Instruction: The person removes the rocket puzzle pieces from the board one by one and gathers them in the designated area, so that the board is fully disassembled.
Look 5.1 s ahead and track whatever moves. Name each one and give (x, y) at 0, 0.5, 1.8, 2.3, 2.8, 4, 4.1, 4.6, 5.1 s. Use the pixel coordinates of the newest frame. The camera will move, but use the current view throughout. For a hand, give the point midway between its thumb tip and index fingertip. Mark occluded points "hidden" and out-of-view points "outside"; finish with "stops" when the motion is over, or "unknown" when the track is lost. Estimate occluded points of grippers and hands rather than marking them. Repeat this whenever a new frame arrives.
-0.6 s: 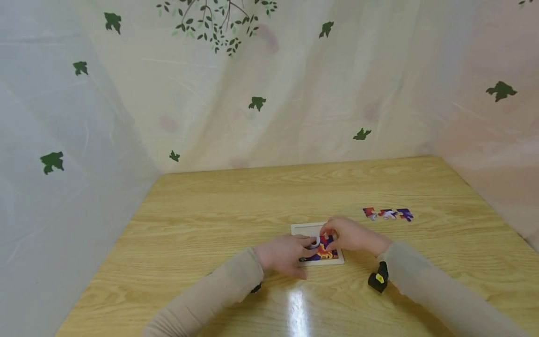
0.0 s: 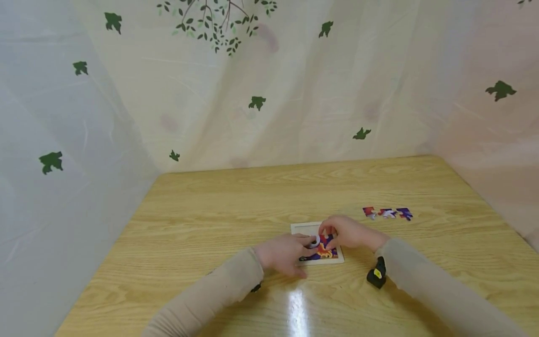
red and purple puzzle piece: (328, 239) (329, 237) (327, 239) (331, 233) (344, 225) (391, 218) (395, 220) (411, 223) (412, 225)
right hand: (323, 241) (323, 240) (324, 235) (328, 229) (341, 221) (390, 212) (393, 215) (410, 222) (412, 224)

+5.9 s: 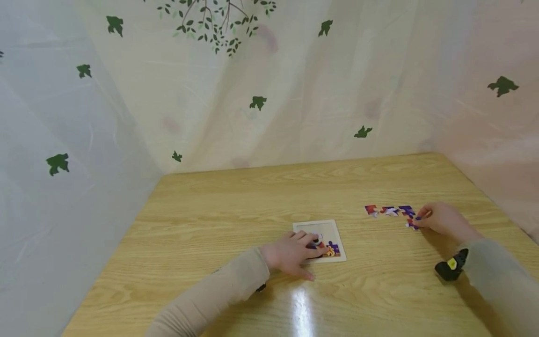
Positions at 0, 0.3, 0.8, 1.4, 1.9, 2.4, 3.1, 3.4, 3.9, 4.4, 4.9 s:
white rocket porthole puzzle piece: (319, 238) (319, 238) (319, 238) (319, 238) (319, 238) (319, 238) (319, 238) (311, 246) (313, 241) stops
left hand: (323, 264) (323, 265) (323, 265) (323, 264) (322, 258) (307, 259) (303, 267) (304, 269) (306, 267) (308, 267) unknown
right hand: (417, 223) (418, 223) (417, 223) (393, 220) (375, 224) (346, 227) (315, 238) stops

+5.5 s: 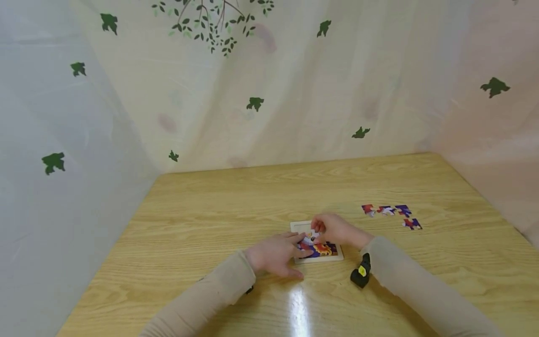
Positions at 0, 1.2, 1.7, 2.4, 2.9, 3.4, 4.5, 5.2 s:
white rocket porthole puzzle piece: (315, 237) (319, 232) (334, 229) (370, 224) (400, 223) (400, 227) (394, 225) (394, 227)
right hand: (314, 236) (318, 225) (334, 223) (368, 217) (396, 216) (396, 222) (392, 224) (392, 224)

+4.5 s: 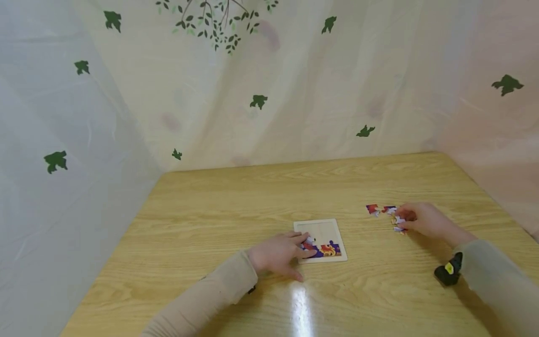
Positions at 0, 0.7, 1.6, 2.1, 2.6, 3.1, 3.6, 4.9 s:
right hand: (397, 222) (397, 222) (369, 226) (348, 233) (335, 235) (323, 235) (305, 240) (303, 245)

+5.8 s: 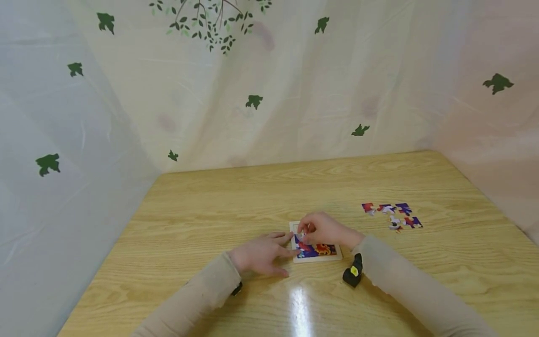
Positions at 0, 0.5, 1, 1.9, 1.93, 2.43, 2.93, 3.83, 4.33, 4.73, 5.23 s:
purple and white puzzle piece: (301, 238) (301, 237) (304, 234) (335, 218) (337, 217) (355, 209) (366, 204) (378, 218) stops
right hand: (300, 237) (300, 234) (303, 230) (338, 216) (339, 216) (358, 209) (369, 206) (379, 218) stops

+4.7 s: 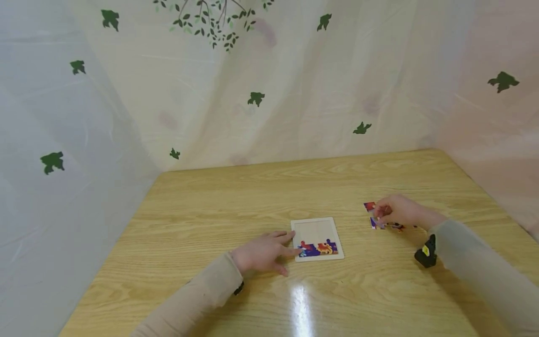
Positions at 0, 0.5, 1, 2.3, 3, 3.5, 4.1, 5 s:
right hand: (377, 221) (377, 220) (376, 219) (353, 227) (333, 240) (327, 249) stops

